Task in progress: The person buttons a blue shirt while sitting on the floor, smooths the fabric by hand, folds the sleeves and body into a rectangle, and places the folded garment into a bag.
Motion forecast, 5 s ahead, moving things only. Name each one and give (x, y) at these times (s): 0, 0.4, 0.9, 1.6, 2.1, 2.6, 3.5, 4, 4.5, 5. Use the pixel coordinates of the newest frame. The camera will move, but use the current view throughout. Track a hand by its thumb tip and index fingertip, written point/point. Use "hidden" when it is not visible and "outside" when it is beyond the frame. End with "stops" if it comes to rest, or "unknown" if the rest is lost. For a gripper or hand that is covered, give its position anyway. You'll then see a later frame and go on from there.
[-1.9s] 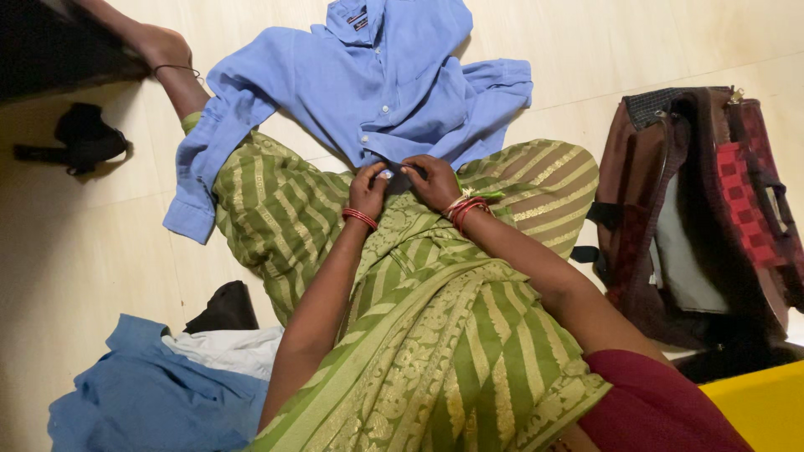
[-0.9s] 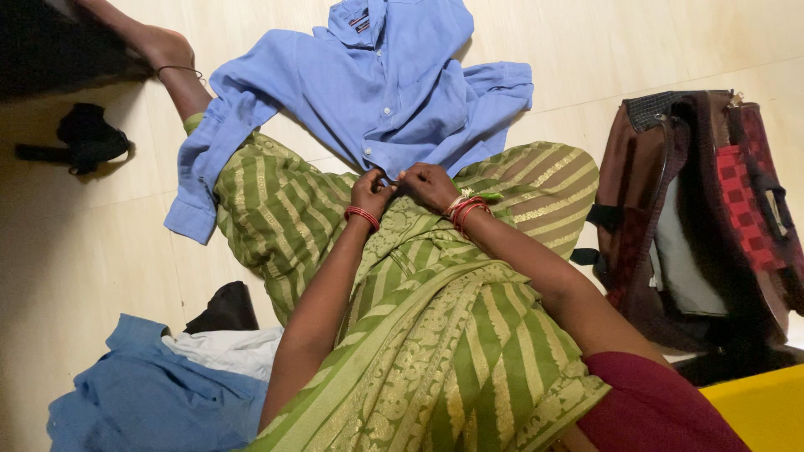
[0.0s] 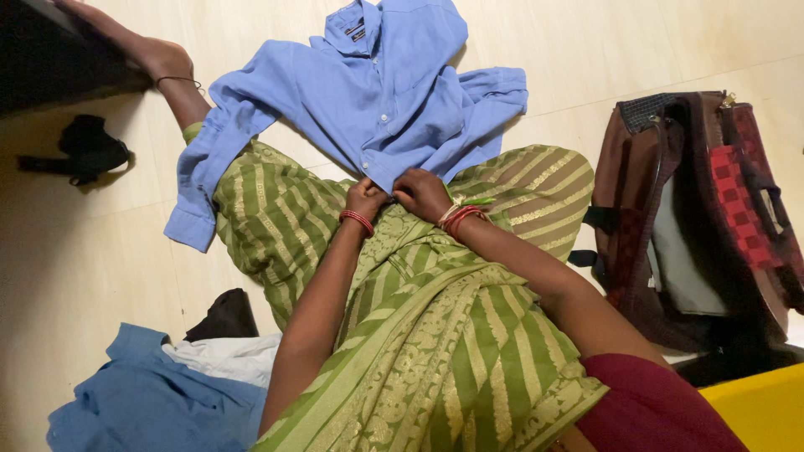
left hand: (390, 195)/(386, 181) (388, 192)/(384, 178) (388, 193)/(383, 176) (369, 177)/(365, 173) (352, 134)/(354, 128) (363, 165)/(352, 153) (395, 184)/(394, 173) (396, 187)/(394, 180) stops
right hand: (396, 194)/(398, 189) (394, 197)/(397, 190) (392, 196)/(397, 192) (404, 189)/(404, 177) (444, 154)/(439, 144) (426, 173)/(430, 152) (408, 174)/(416, 170) (404, 187)/(408, 182) (404, 187)/(406, 185) (402, 189)/(404, 189)

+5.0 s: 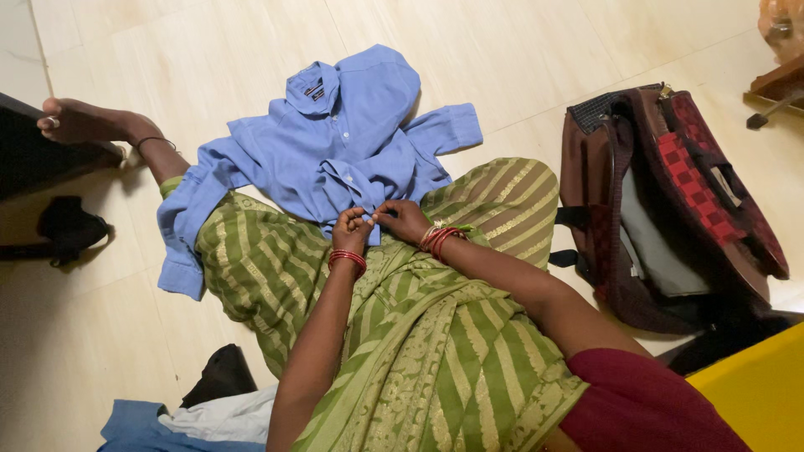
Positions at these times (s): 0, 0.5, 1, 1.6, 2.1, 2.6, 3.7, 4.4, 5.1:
light blue button-up shirt: (342, 146) (340, 147) (341, 147) (341, 148) (340, 149) (339, 148) (334, 147) (346, 143) (381, 100)
left hand: (373, 219)/(362, 212) (371, 221)/(362, 212) (370, 222)/(361, 212) (372, 226)/(365, 217) (371, 227)/(365, 220) (372, 223)/(363, 219) (335, 216)/(329, 213) (287, 209)/(263, 170) (118, 140)/(158, 122)
right hand: (374, 217)/(376, 217) (377, 218)/(378, 221) (377, 223)/(380, 222) (380, 228)/(381, 226) (375, 228)/(379, 224) (373, 227)/(377, 222) (470, 129)/(468, 129) (424, 204)/(420, 185) (628, 47)/(621, 30)

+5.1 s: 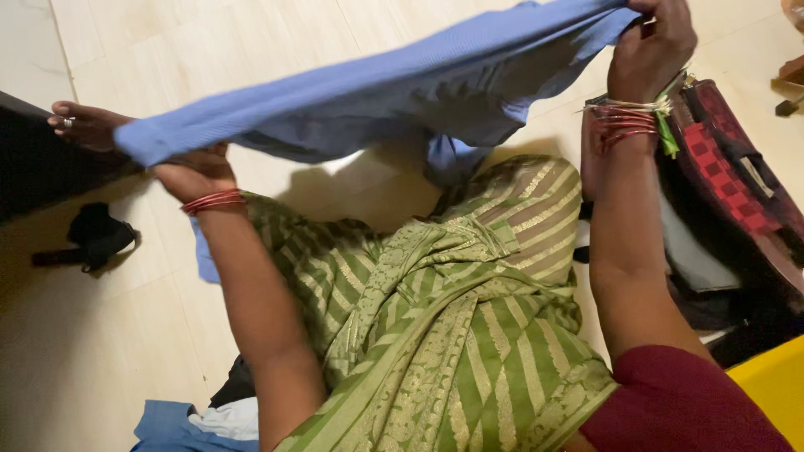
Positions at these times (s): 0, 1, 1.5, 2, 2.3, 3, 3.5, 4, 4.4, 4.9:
light blue button-up shirt: (396, 94) (354, 92) (353, 79) (345, 93) (339, 96) (346, 83) stops
left hand: (144, 143)/(181, 124) (298, 149)/(290, 142) (341, 193)/(319, 181) (349, 188)/(350, 190) (295, 209)/(277, 195) (352, 213)/(317, 203) stops
right hand: (647, 29)/(639, 11) (449, 167)/(454, 130) (434, 180)/(430, 166) (364, 212)/(363, 208) (432, 154)/(430, 146) (448, 193)/(447, 167) (444, 191)/(443, 163) (447, 191)/(445, 163) (447, 193)/(445, 163) (447, 200)/(444, 162)

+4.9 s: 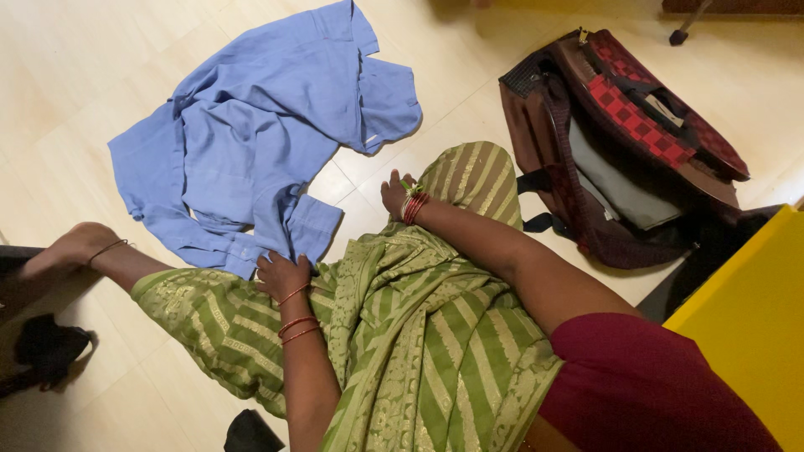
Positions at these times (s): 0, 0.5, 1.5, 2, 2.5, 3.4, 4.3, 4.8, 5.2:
light blue button-up shirt: (259, 134) (257, 137) (258, 137) (259, 141) (261, 141) (261, 132) (265, 150) stops
left hand: (303, 257)/(269, 254) (303, 258)/(270, 256) (298, 261)/(271, 256) (289, 271)/(273, 260) (290, 272)/(273, 261) (285, 257)/(269, 251) (283, 276)/(269, 266) stops
right hand: (399, 217)/(386, 181) (394, 212)/(385, 182) (374, 190)/(368, 180) (378, 188)/(368, 169) (388, 205)/(387, 186) (385, 212)/(378, 197) (700, 178)/outside (705, 225)/outside (397, 200)/(386, 181)

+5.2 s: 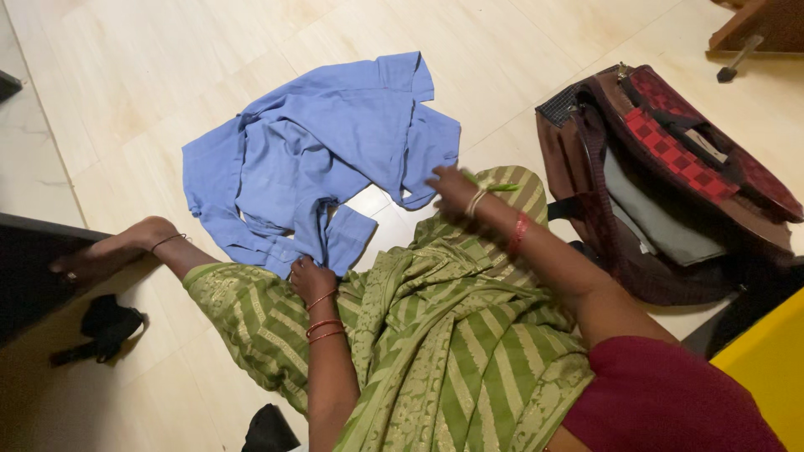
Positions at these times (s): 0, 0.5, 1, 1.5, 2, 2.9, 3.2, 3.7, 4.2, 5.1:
right hand: (434, 200)/(425, 182) (419, 173)/(423, 147) unknown

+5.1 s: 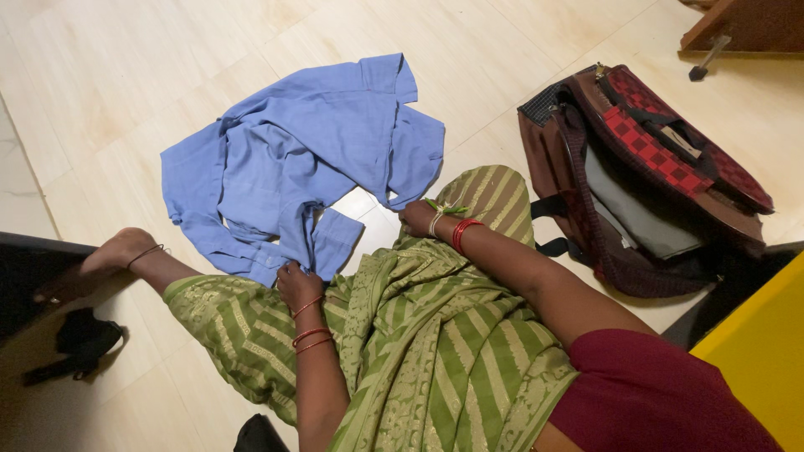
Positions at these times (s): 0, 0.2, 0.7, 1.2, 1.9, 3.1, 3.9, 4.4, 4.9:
light blue button-up shirt: (298, 158) (298, 159) (297, 158) (297, 157) (300, 154) (301, 167) (302, 189) (338, 252) (95, 149)
left hand: (309, 274)/(296, 264) (309, 274)/(296, 265) (309, 274)/(295, 264) (308, 273)/(295, 264) (302, 271)/(284, 261) (288, 257)/(284, 264) (152, 327)/(160, 308) (79, 301)/(104, 286) unknown
right hand: (406, 230)/(406, 222) (407, 231)/(407, 223) (406, 229)/(407, 223) (405, 229)/(406, 223) (407, 219)/(395, 202) (433, 149)/(462, 126) (502, 105)/(501, 92) (457, 69)/(465, 88) (470, 34)/(474, 54)

